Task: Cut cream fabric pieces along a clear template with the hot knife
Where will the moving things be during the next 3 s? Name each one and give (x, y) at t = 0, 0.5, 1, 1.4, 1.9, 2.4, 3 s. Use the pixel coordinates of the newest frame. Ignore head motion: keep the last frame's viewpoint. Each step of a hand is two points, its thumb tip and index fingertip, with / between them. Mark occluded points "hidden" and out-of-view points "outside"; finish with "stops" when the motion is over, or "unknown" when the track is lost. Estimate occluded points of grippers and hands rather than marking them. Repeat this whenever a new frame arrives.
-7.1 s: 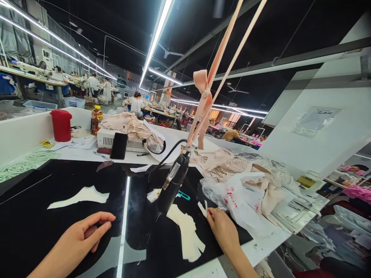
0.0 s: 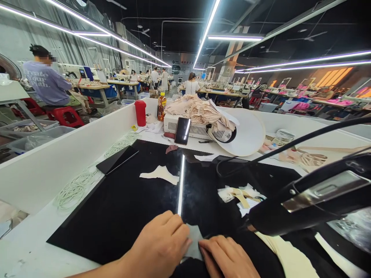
black hot knife: (313, 199) (313, 199) (320, 197) (271, 191) (256, 192) (257, 194) (245, 191)
clear template: (193, 241) (196, 239) (203, 250) stops
left hand: (188, 236)/(186, 244) (203, 256)/(200, 245) (205, 263)/(196, 248) (208, 267)/(197, 248) (212, 277)/(195, 249) (208, 269)/(195, 249) (209, 271)/(196, 248)

